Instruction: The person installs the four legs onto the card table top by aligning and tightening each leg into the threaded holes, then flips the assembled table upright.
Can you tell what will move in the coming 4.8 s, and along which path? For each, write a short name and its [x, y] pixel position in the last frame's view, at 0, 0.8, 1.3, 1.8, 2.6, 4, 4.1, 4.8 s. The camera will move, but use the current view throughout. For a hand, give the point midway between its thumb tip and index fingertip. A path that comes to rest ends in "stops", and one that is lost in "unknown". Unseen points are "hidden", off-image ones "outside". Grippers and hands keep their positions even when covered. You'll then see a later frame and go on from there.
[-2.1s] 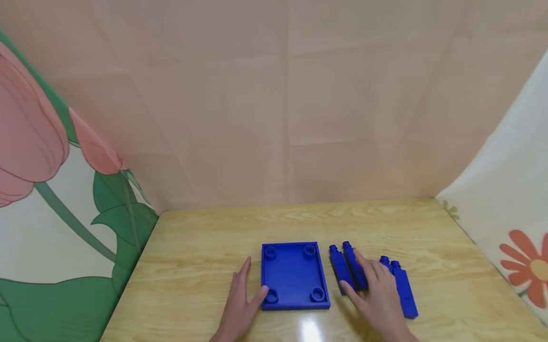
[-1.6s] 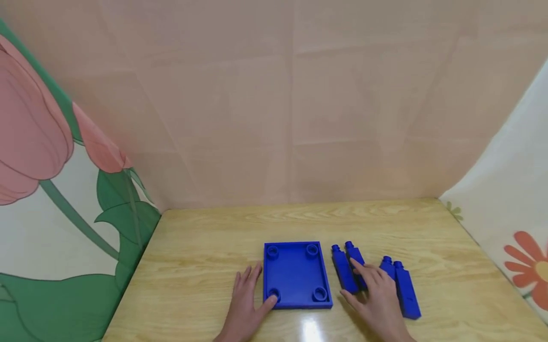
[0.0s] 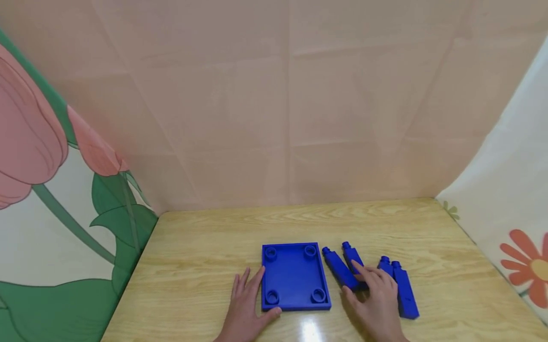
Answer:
blue table leg: [340, 270] [351, 275] [348, 267] [318, 242] [279, 238] [270, 240] stops
right hand: [358, 276] [372, 272] [370, 255] [337, 232] [290, 224] [275, 227] stops

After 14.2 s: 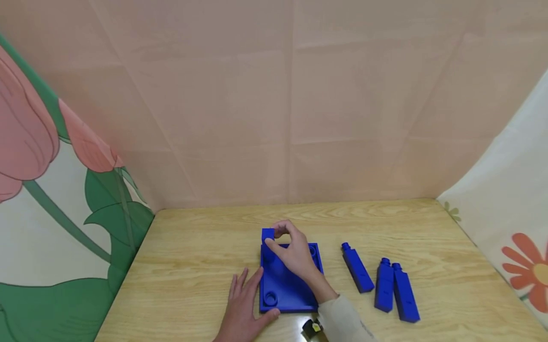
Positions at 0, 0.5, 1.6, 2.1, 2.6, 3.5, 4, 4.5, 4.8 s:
right hand: [278, 235] [278, 235] [344, 248] [369, 259] [376, 268] [371, 274] [377, 270] [382, 270] [385, 268]

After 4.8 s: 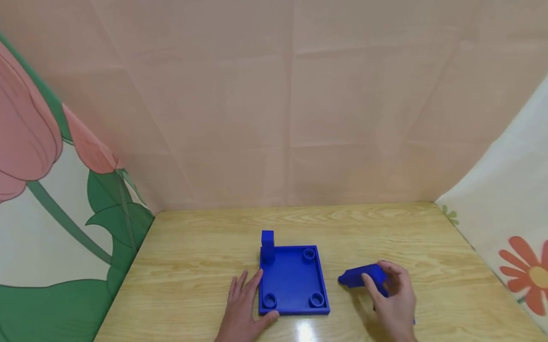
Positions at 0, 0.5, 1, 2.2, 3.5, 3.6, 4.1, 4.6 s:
blue table leg: [362, 276] [349, 261] [325, 244] [310, 243] stops
right hand: [383, 270] [365, 252] [337, 233] [317, 232] [325, 226] [325, 227] [322, 233] [325, 227]

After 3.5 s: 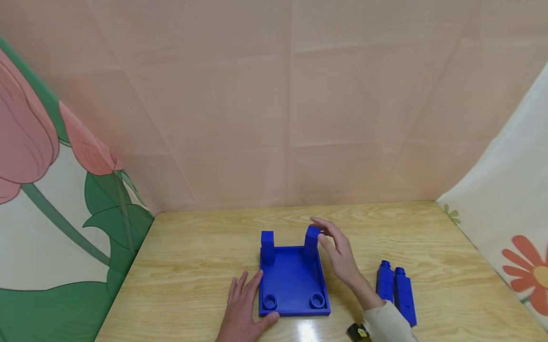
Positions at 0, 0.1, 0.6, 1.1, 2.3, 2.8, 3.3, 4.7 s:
right hand: [325, 227] [325, 227] [323, 233] [325, 227] [323, 230] [322, 235] [322, 231] [340, 241]

